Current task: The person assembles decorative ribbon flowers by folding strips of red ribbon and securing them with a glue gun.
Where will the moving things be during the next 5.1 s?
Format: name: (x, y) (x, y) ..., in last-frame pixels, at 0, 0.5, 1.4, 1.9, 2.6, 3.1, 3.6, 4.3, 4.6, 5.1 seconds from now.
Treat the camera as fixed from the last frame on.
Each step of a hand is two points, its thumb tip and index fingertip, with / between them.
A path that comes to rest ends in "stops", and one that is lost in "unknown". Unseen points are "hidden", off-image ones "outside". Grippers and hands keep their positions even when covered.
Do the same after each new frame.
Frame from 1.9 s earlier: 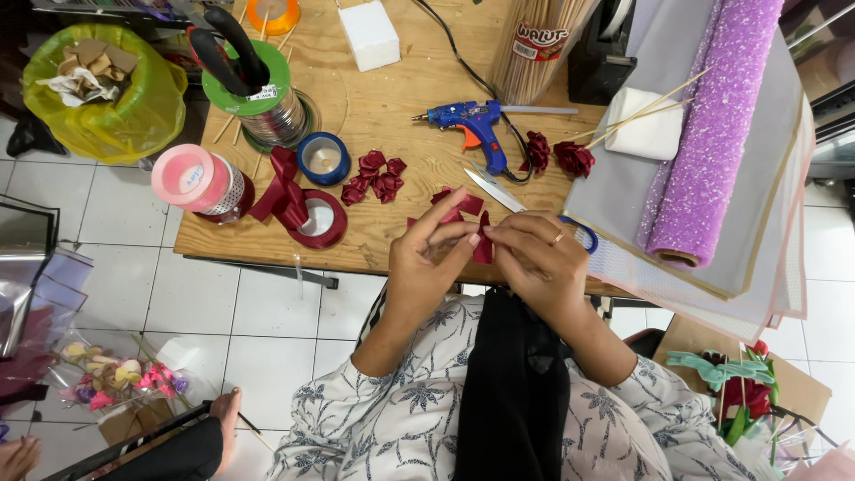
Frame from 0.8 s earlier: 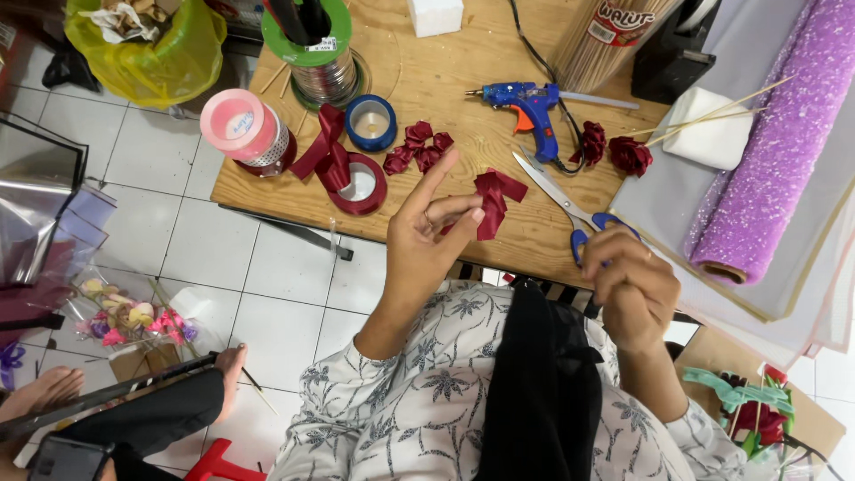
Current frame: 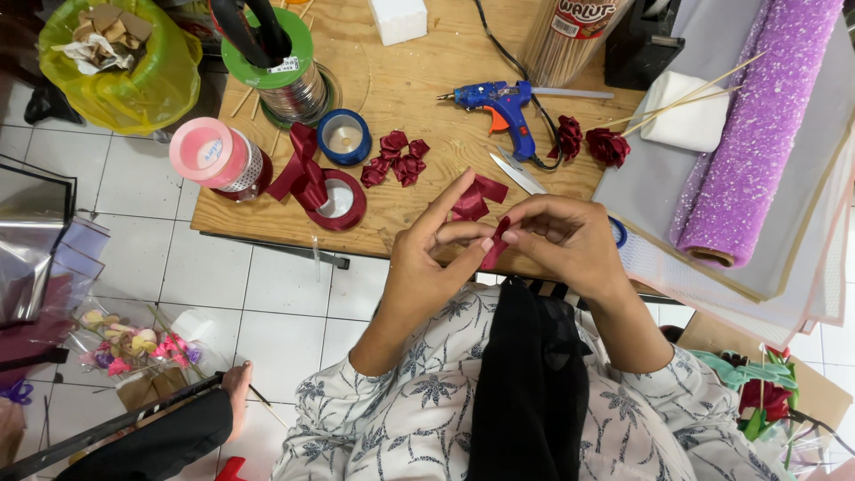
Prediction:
red ribbon piece folded into a petal: (496, 244) (494, 247) (496, 254) (505, 246) (500, 243) (507, 248) (513, 252) (512, 241) (514, 242) (524, 245)
left hand: (487, 247)/(469, 172) (488, 244)/(470, 180) (495, 245)/(477, 185) (501, 255)/(482, 182) (489, 237)/(470, 185) (496, 246)/(477, 190) (505, 254)/(479, 186) (500, 240)/(478, 192) (504, 246)/(481, 194) (519, 259)/(487, 191)
right hand: (503, 240)/(506, 223) (505, 243)/(508, 232) (518, 242)/(508, 253) (511, 242)/(512, 227) (525, 249)/(521, 233) (517, 259)/(519, 255) (514, 258)/(523, 256) (520, 257)/(524, 250) (522, 254)/(529, 253) (523, 258)/(536, 252)

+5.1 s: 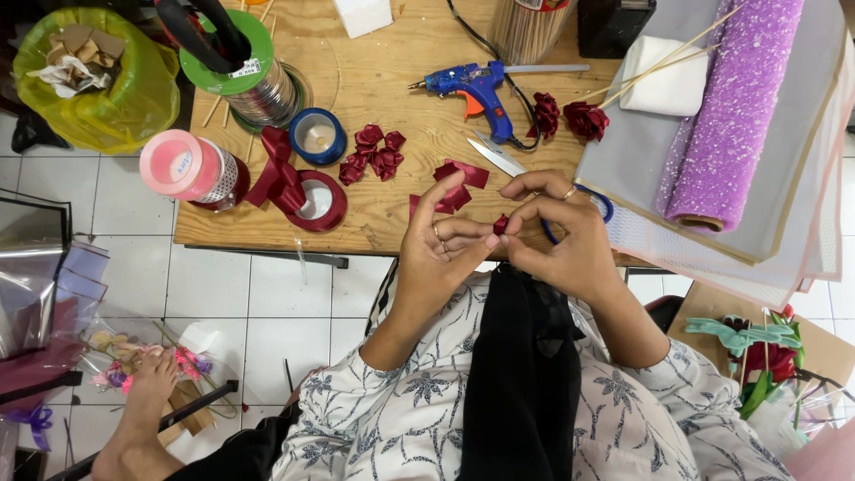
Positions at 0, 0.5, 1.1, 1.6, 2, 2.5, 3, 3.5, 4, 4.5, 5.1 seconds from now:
red ribbon piece folded into a petal: (501, 227) (500, 228) (499, 229) (496, 223) (443, 174) stops
left hand: (496, 242)/(459, 176) (493, 240)/(450, 173) (497, 241)/(449, 172) (494, 237)/(447, 172) (389, 174)/(383, 149) (397, 193)/(393, 171) (447, 240)/(492, 232) (397, 237)/(407, 204) (422, 245)/(432, 219) (460, 251)/(466, 230) (439, 262)/(445, 248)
right hand: (500, 241)/(512, 234) (518, 230)/(530, 207) (506, 218)/(528, 192) (502, 226)/(521, 175) (628, 170)/(635, 173) (633, 205)/(640, 203) (467, 325)/(457, 193) (545, 240)/(548, 227) (484, 191)/(478, 162) (478, 177)/(477, 172) (407, 150)/(403, 136)

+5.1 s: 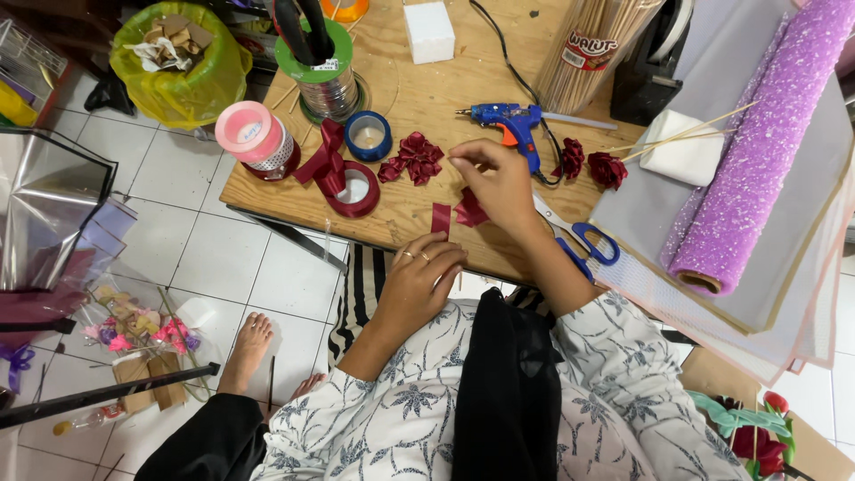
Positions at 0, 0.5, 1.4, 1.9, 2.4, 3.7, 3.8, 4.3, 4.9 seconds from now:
red satin ribbon strip: (441, 219) (441, 219) (441, 219) (441, 219) (441, 219) (442, 209) (444, 208) (452, 203) (456, 183)
blue hot glue gun: (513, 124) (513, 124) (513, 124) (513, 124) (513, 124) (514, 115) (513, 112) (539, 89) (553, 119)
left hand: (459, 267)/(467, 255) (447, 200)/(441, 183) (436, 203)/(438, 187) (432, 202)/(437, 191) (430, 201)/(435, 194) (450, 219)/(436, 199) (446, 219)/(443, 193) (459, 201)/(459, 178) (451, 190)/(447, 166)
right hand: (452, 162)/(451, 149) (574, 182)/(565, 185) (569, 183)/(564, 175) (565, 182)/(561, 175) (566, 181)/(563, 173) (519, 146)/(526, 124) (522, 141)/(530, 119) (547, 126)/(572, 101) (542, 143)/(557, 115)

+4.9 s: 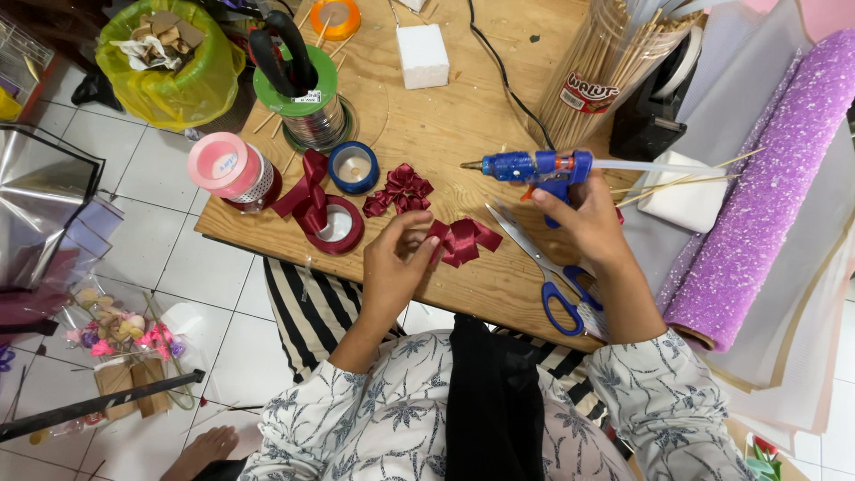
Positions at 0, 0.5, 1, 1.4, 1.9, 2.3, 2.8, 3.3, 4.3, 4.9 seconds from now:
red satin ribbon strip: (438, 238) (431, 232) (434, 236) (436, 236) (435, 241) (437, 239) (435, 241) (420, 224) stops
blue hot glue gun: (545, 171) (518, 202) (506, 204) (505, 204) (509, 202) (501, 210) (500, 209) (500, 218) (495, 223) (487, 228)
left hand: (435, 240)/(431, 214) (425, 234)/(408, 219) (428, 237)/(407, 211) (430, 238)/(408, 210) (428, 238)/(409, 203) (429, 237)/(396, 201) (426, 239)/(398, 203) (408, 227)/(381, 211) stops
right hand: (533, 194)/(550, 164) (512, 217)/(525, 184) (501, 217)/(514, 186) (500, 222)/(513, 190) (501, 215)/(517, 185) (493, 222)/(509, 188) (490, 226)/(507, 193) (493, 234)/(503, 198) (489, 238)/(500, 203) (477, 245)/(488, 208)

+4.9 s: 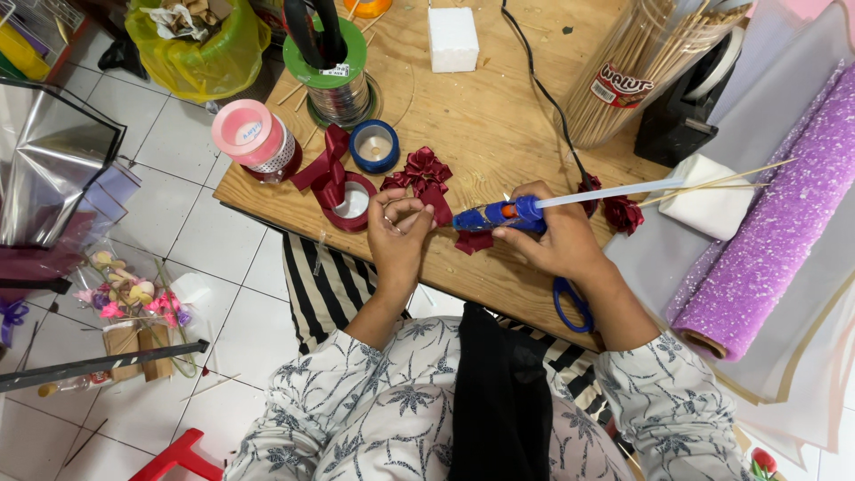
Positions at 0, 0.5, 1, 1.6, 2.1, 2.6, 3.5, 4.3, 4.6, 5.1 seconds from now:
red satin ribbon strip: (437, 206) (434, 203) (458, 224) (455, 218) (455, 216) (488, 238) (480, 237) (485, 242) stops
blue hot glue gun: (509, 215) (529, 175) (534, 143) (529, 160) stops
left hand: (428, 208)/(400, 191) (423, 204)/(393, 190) (449, 221)/(421, 190) (445, 219)/(419, 190) (446, 217)/(420, 189) (480, 236)/(453, 199) (473, 236)/(449, 197) (480, 243)/(457, 193) (482, 244)/(462, 196) (474, 238)/(458, 204)
right hand: (497, 231)/(512, 195) (528, 191)/(545, 162) (526, 181)/(576, 134) (609, 162)/(601, 154) (646, 188)/(633, 177) (501, 226)/(497, 211) (488, 231)/(481, 229) (494, 233)/(488, 217) (492, 237)/(493, 224) (488, 241)/(481, 237)

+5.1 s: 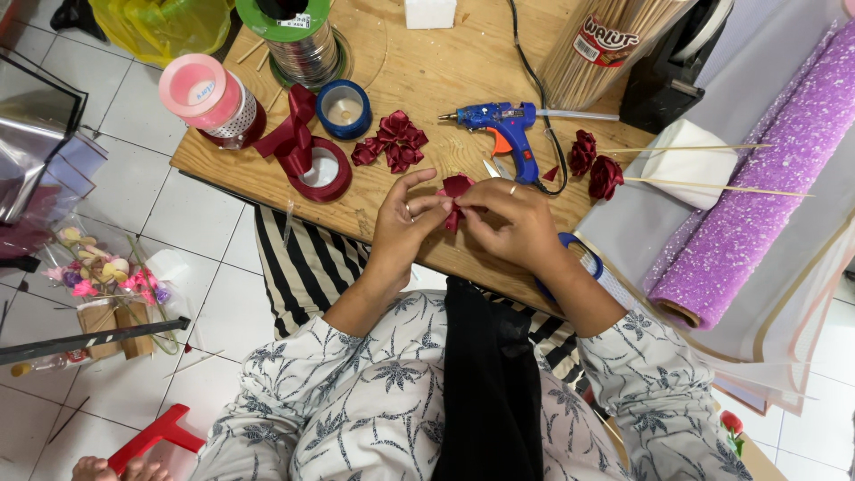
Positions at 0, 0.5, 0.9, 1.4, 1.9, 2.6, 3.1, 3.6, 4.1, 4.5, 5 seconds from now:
red satin ribbon strip: (454, 214) (454, 215) (460, 203) (451, 201) (451, 210) (459, 205) (452, 204) (460, 197) (467, 199) (467, 210) (460, 205)
left hand: (447, 206)/(432, 171) (449, 208)/(428, 170) (458, 213)/(432, 163) (453, 214)/(434, 174) (441, 201)/(426, 176) (453, 210)/(424, 165) (443, 203)/(425, 178) (454, 209)/(427, 167) (464, 216)/(427, 164) (464, 221)/(416, 154) (464, 227)/(423, 151)
right hand: (461, 209)/(454, 205) (463, 210)/(454, 208) (464, 205)/(463, 187) (461, 210)/(461, 192) (460, 220)/(459, 212) (458, 218)/(466, 211) (455, 216)/(460, 207) (463, 213)/(470, 206) (462, 215)/(476, 205) (473, 207)/(476, 184) (467, 212)/(476, 186)

